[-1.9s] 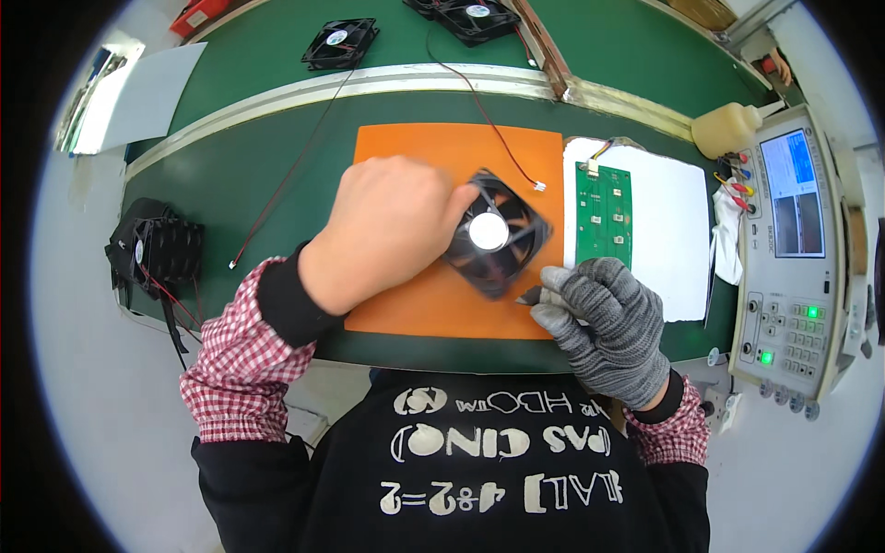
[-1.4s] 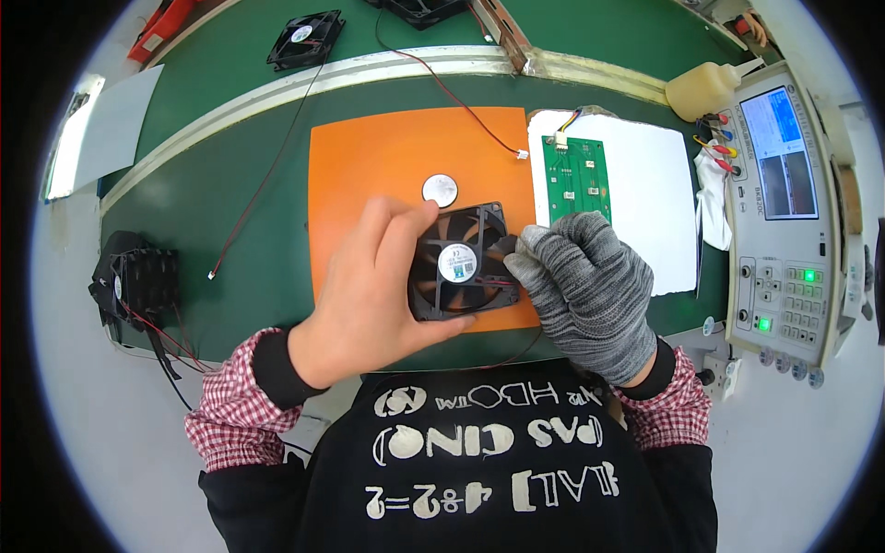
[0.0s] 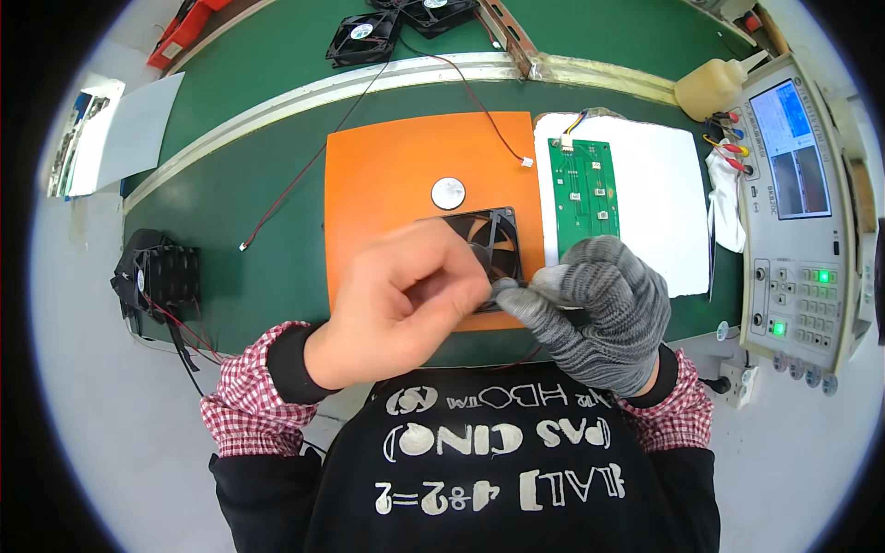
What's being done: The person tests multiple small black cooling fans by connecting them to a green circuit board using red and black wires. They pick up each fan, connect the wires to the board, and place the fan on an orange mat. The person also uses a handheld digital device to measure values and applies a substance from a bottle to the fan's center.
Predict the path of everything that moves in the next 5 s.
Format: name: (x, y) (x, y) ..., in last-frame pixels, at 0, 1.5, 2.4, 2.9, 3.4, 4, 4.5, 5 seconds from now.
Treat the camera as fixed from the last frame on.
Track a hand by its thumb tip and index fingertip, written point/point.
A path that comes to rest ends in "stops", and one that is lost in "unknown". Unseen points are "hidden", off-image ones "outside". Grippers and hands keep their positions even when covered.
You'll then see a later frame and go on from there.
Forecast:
black cooling fan: (478, 257) (474, 267) (326, 78) stops
black cooling fan: (151, 276) (151, 276) (151, 276) (141, 273) (428, 186) (460, 243) (470, 280) (475, 284)
small blade tool: (542, 286) hidden (604, 214) (599, 227) (610, 248) (549, 271) (514, 265) (512, 290)
round white label sticker: (502, 289) (481, 269) (322, 73) stops
round white label sticker: (140, 279) (140, 279) (140, 279) (138, 273) (404, 185) (456, 240) (469, 280) (467, 287)
left hand: (467, 289)/(459, 294) (461, 332)/(458, 212) (343, 171)/(289, 93) (169, 272)/(123, 234) (435, 232)/(428, 122) (444, 300)/(449, 189) (466, 333)/(445, 230) (476, 330)/(459, 236)
right hand: (508, 307)/(546, 286) (509, 280)/(511, 253) (600, 228)/(605, 207) (591, 247)/(597, 219) (588, 259)/(600, 213) (545, 293)/(559, 257) (519, 294)/(527, 262) (484, 305)/(516, 288)

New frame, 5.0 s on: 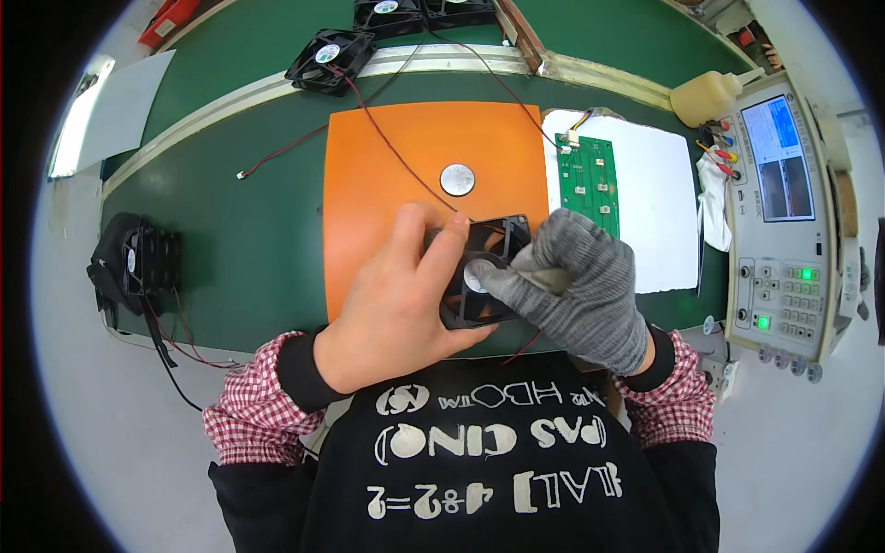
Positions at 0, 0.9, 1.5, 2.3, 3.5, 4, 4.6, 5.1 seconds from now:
black cooling fan: (478, 274) (478, 272) (476, 271) (479, 282) (266, 131) stops
black cooling fan: (141, 260) (141, 260) (141, 260) (141, 260) hidden (398, 240) (447, 234) (447, 234)
small blade tool: (518, 280) (512, 327) (545, 289) hidden (601, 216) (540, 267) (564, 263) (614, 284)
round white label sticker: (477, 275) (473, 340) (511, 292) (480, 283) (259, 127) stops
round white label sticker: (131, 260) (131, 260) (131, 260) (131, 260) hidden (376, 231) (446, 232) (446, 232)
left hand: (477, 321)/(466, 223) (457, 268)/(468, 245) (473, 320)/(471, 197) (467, 336)/(472, 222) (182, 217)/(141, 188) (420, 235)/(375, 162) (163, 301)/(119, 247) (383, 315)/(390, 269)
right hand: (492, 294)/(523, 277) (488, 348)/(514, 320) (532, 313)/(542, 280) (513, 296)/(518, 268) (603, 238)/(607, 210) (544, 283)/(564, 242) (566, 280)/(584, 255) (605, 305)/(644, 282)

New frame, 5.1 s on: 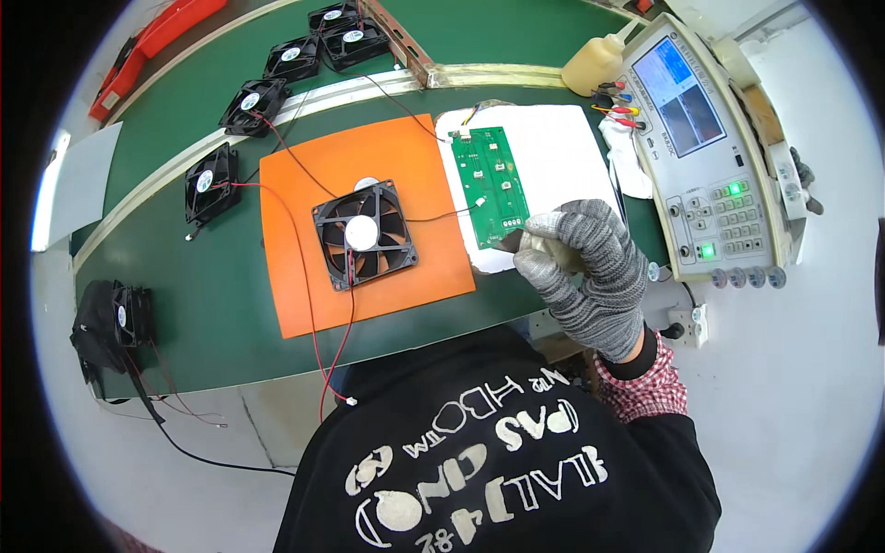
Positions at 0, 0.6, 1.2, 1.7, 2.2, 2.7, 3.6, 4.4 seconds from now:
black cooling fan: (364, 234) (364, 234) (364, 234) (370, 249) (388, 258) stops
small blade tool: (517, 242) (513, 258) (458, 265) (425, 257) (426, 253) (427, 249) hidden (444, 253)
round white label sticker: (361, 232) (361, 232) (361, 232) (365, 244) (385, 258) (389, 260) (407, 297) (415, 262)
left hand: (317, 309)/(313, 265) (316, 313)/(319, 255) (275, 288)/(300, 215) (346, 283)/(384, 207) (394, 312)/(365, 215) (401, 316)/(371, 219) (368, 268)/(362, 265) (388, 321)/(362, 208)
right hand: (517, 264)/(542, 231) (514, 280)/(541, 248) (463, 281)/(469, 243) (428, 276)/(433, 245) (435, 265)/(433, 236) (403, 271)/(421, 244) (420, 314)/(446, 284) (442, 273)/(438, 240)

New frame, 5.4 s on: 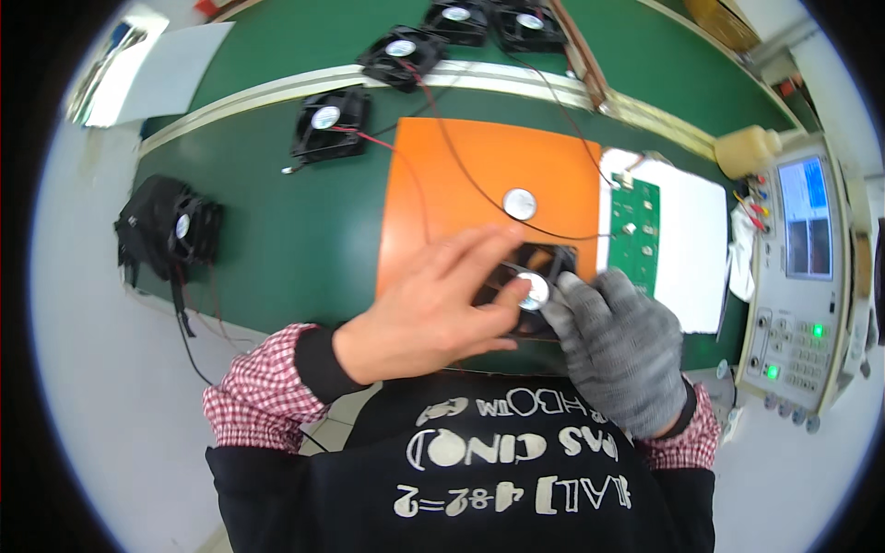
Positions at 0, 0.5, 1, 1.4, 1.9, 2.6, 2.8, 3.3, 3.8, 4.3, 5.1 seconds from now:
black cooling fan: (530, 289) (418, 109) (398, 82) stops
black cooling fan: (191, 227) (191, 227) (197, 217) (528, 256) (526, 278) (522, 280) (522, 280) (527, 282) (537, 275) (522, 277) (528, 278)
small blade tool: (631, 267) (656, 253) (650, 266) (602, 292) (574, 290) hidden hidden hidden hidden (543, 334) (561, 284)
round white label sticker: (532, 290) (419, 102) (397, 75) stops
round white label sticker: (182, 225) (182, 225) (192, 219) (526, 251) (526, 276) (524, 280) (524, 279) (525, 328) (560, 307) (510, 335) (531, 277)
left hand: (495, 342)/(518, 290) (420, 181)/(394, 98) (212, 235)/(191, 181) (520, 280)/(526, 197) (501, 359)/(517, 221) (496, 329)/(529, 225) (497, 329)/(529, 227) (509, 322)/(525, 229) (522, 309)/(522, 293) (512, 277)/(524, 241) (499, 332)/(535, 227)
right hand: (558, 310)/(567, 290) (657, 273)/(665, 251) (647, 281)/(660, 257) (600, 311)/(627, 283) (574, 309)/(591, 286) (562, 308)/(574, 276) (557, 304)/(570, 275) (534, 328)/(580, 319) (553, 330)/(594, 311) (520, 350)/(549, 330) (554, 299)/(565, 273)

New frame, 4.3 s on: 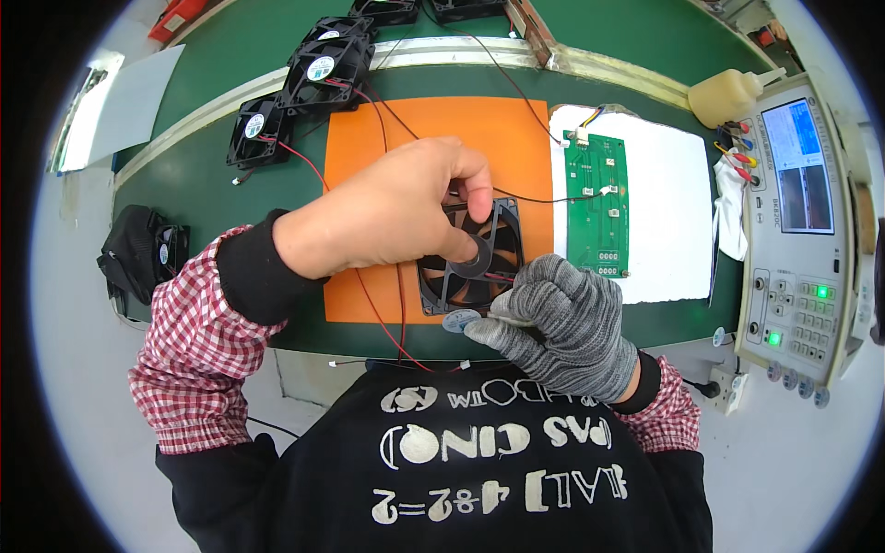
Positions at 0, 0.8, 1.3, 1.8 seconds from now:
black cooling fan: (470, 256) (475, 256) (477, 256) (351, 81)
small blade tool: (501, 317) (514, 259) (556, 246) (598, 233)
round white label sticker: (460, 321) (474, 255) (477, 255) (289, 89)
left hand: (462, 257)/(468, 218) (457, 317)/(474, 201) (455, 321)/(470, 248) (373, 136)/(343, 59)
right hand: (480, 335)/(505, 312) (508, 277)/(518, 248) (509, 275)/(520, 251) (605, 249)/(613, 229)

